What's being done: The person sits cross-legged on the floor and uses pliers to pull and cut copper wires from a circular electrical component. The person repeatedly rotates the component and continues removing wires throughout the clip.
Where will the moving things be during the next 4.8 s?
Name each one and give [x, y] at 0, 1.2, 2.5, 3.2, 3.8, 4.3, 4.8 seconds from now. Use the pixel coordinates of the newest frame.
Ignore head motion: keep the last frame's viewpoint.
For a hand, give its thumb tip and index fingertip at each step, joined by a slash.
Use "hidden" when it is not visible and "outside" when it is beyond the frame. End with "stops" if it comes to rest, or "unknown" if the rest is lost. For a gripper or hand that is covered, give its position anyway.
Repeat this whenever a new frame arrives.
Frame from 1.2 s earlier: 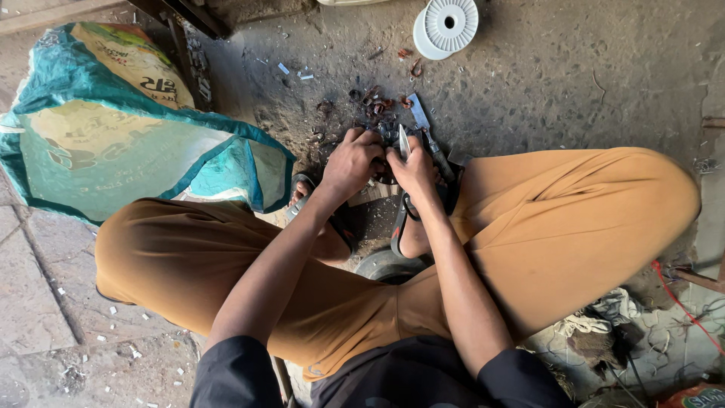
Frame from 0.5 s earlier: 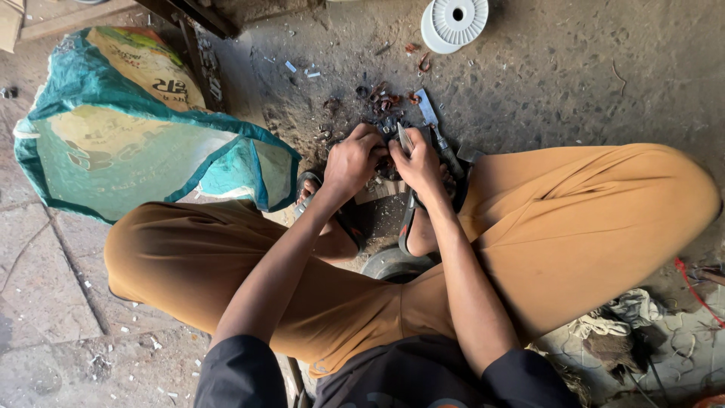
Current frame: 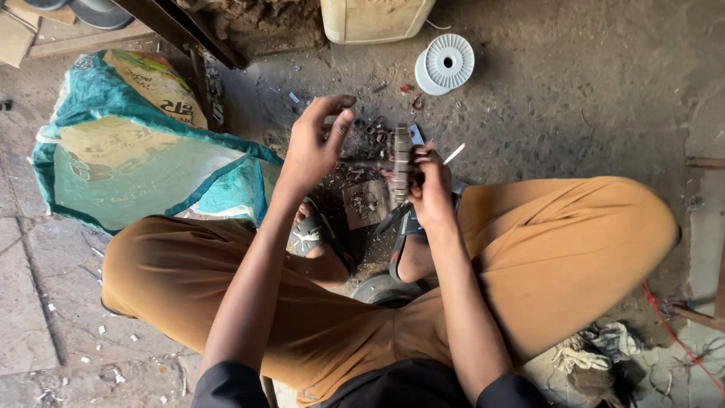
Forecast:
round metal motor stator: [401, 167] [422, 183] [405, 179] [373, 169] [347, 137] [354, 145] [361, 148]
large metal scissors: [421, 188] [439, 205] [417, 210] [423, 204] [386, 252] [385, 222] [382, 228]
left hand: [354, 115]/[353, 99] [408, 212]/[420, 191] [371, 171]/[374, 144] [359, 142]/[357, 150] [320, 112]/[328, 127] [323, 125]/[338, 132] [329, 127]/[337, 141]
right hand: [429, 152]/[408, 162] [444, 173]/[429, 166] [410, 164]/[414, 169] [409, 167]/[407, 161] [385, 233]/[372, 239] [369, 200]/[369, 210] [372, 200]/[366, 207]

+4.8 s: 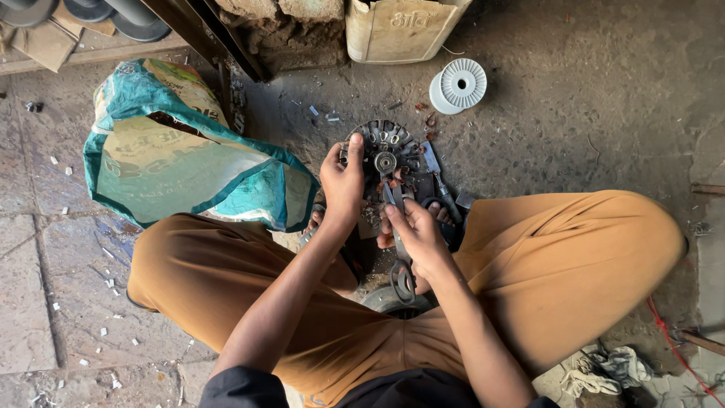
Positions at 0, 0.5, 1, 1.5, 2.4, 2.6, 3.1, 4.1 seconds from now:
round metal motor stator: [382, 160] [384, 156] [389, 160] [386, 167] [381, 158] [386, 154] [368, 156] [399, 176]
large metal scissors: [398, 236] [403, 226] [412, 232] [412, 235] [389, 236] [398, 243] [409, 223] [450, 230]
left hand: [355, 137]/[360, 153] [356, 136]/[365, 143] [365, 137]/[371, 150] [369, 140]/[367, 154] [361, 150]/[354, 163] [380, 154]/[365, 153] [357, 143]/[342, 154] [377, 150]/[386, 155]
right hand: [390, 208]/[384, 216] [395, 212]/[395, 224] [398, 212]/[400, 225] [397, 206]/[397, 222] [391, 190]/[384, 207] [388, 193]/[383, 214] [399, 186]/[397, 199] [437, 192]/[439, 200]

